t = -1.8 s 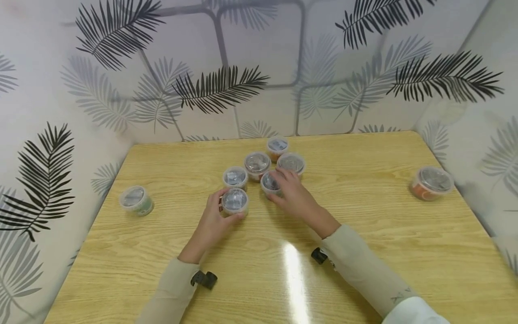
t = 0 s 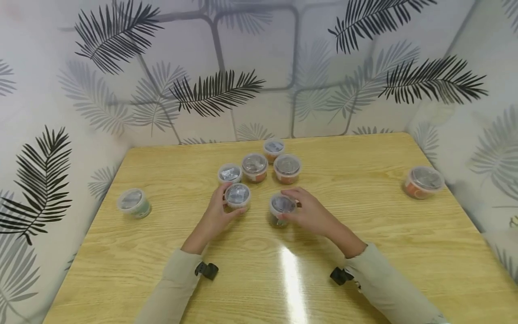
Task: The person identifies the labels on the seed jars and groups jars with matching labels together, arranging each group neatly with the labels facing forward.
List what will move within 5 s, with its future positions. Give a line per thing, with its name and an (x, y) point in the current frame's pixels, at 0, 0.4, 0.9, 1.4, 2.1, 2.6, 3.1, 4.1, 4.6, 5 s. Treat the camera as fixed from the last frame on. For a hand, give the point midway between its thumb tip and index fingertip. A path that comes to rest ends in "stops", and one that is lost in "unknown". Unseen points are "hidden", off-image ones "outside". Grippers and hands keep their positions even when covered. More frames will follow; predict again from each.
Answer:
teal-label seed jar: (282, 209) (282, 215) (279, 223) (273, 230) (276, 240) (276, 240) (276, 234) (272, 233) (269, 231) (272, 229)
left hand: (241, 192) (235, 200) (258, 223) (268, 232) (270, 236) (268, 232) (269, 233) (267, 231) (265, 229) (262, 226)
right hand: (279, 200) (284, 201) (287, 208) (284, 214) (289, 223) (284, 226) (284, 218) (278, 220) stops

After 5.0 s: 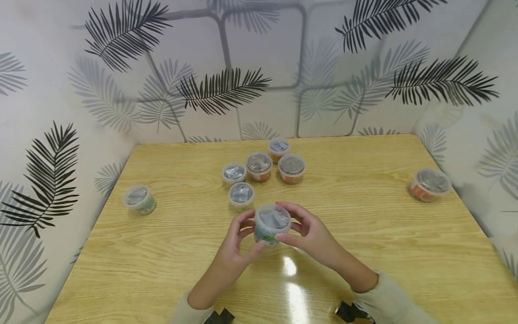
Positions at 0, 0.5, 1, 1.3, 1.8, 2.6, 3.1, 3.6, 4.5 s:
teal-label seed jar: (272, 225) (265, 232) (254, 235) (240, 229) (198, 210) (174, 200) (164, 200) stops
orange-label seed jar: (291, 168) (291, 168) (291, 168) (291, 168) (291, 168) (291, 168) (291, 169) (291, 171) (291, 199)
left hand: (262, 222) (265, 224) (260, 225) (246, 219) (207, 200) (182, 189) (173, 189) (173, 189) (227, 206)
right hand: (277, 215) (269, 224) (259, 227) (266, 219) (294, 193) (297, 169) (292, 165) (291, 165) (299, 188)

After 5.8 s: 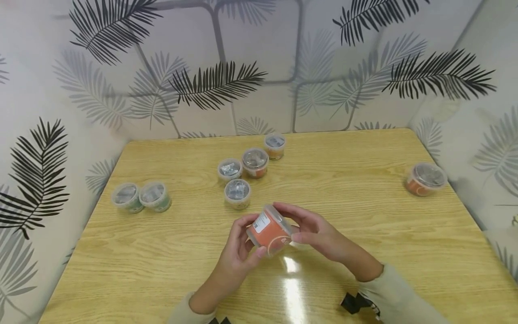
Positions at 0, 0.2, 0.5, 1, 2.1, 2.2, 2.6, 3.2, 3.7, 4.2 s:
orange-label seed jar: (270, 231) (270, 232) (269, 231) (268, 227) (300, 210) (311, 202) (357, 180) (386, 178) (394, 179) (395, 180)
left hand: (262, 227) (263, 227) (267, 229) (264, 226) (260, 223) (254, 219) (226, 189) (221, 167) (233, 165) (234, 165)
right hand: (283, 214) (281, 215) (278, 216) (278, 214) (296, 201) (305, 194) (348, 174) (374, 171) (381, 173) (382, 173)

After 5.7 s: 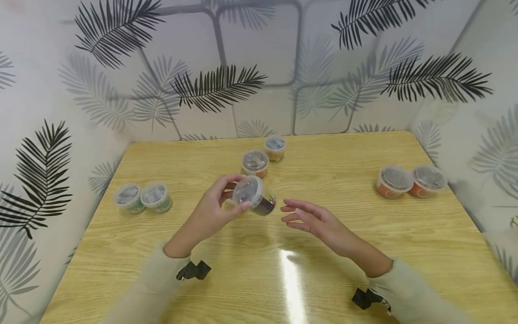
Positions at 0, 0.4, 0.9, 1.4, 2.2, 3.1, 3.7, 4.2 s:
yellow-label seed jar: (254, 195) (271, 213) (274, 217) (274, 219) (278, 220) (276, 224) (263, 217) (214, 185)
left hand: (249, 189) (265, 205) (270, 208) (271, 213) (271, 211) (272, 217) (261, 211) (222, 181)
right hand: (290, 203) (284, 213) (287, 215) (289, 213) (292, 213) (290, 217) (288, 217) (303, 186)

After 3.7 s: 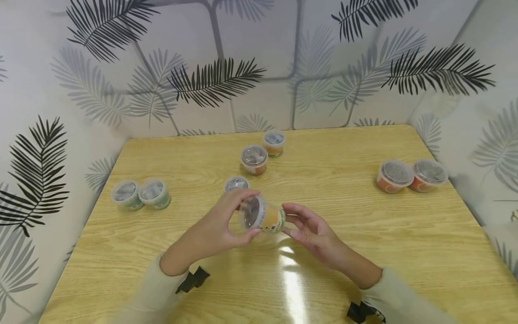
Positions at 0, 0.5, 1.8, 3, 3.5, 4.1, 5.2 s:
yellow-label seed jar: (262, 214) (212, 182) (208, 190) stops
yellow-label seed jar: (274, 143) (274, 143) (273, 142) (292, 171) (287, 202) (276, 220) (276, 214)
left hand: (260, 208) (221, 178) (218, 184) (221, 181) (247, 206) (266, 218) (267, 208)
right hand: (287, 213) (303, 182) (275, 144) (290, 166) (292, 196) (286, 211) (279, 205)

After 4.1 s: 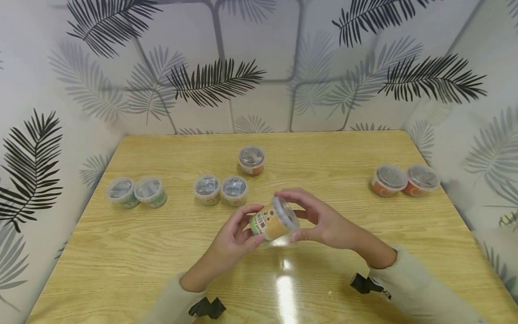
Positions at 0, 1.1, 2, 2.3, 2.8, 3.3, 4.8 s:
yellow-label seed jar: (274, 220) (274, 214) (271, 194) (268, 186) (262, 186) (263, 186) (263, 191)
left hand: (264, 218) (265, 208) (266, 189) (265, 181) (263, 180) (263, 182) (213, 175)
right hand: (283, 211) (276, 205) (276, 190) (272, 183) (265, 183) (266, 182) (253, 146)

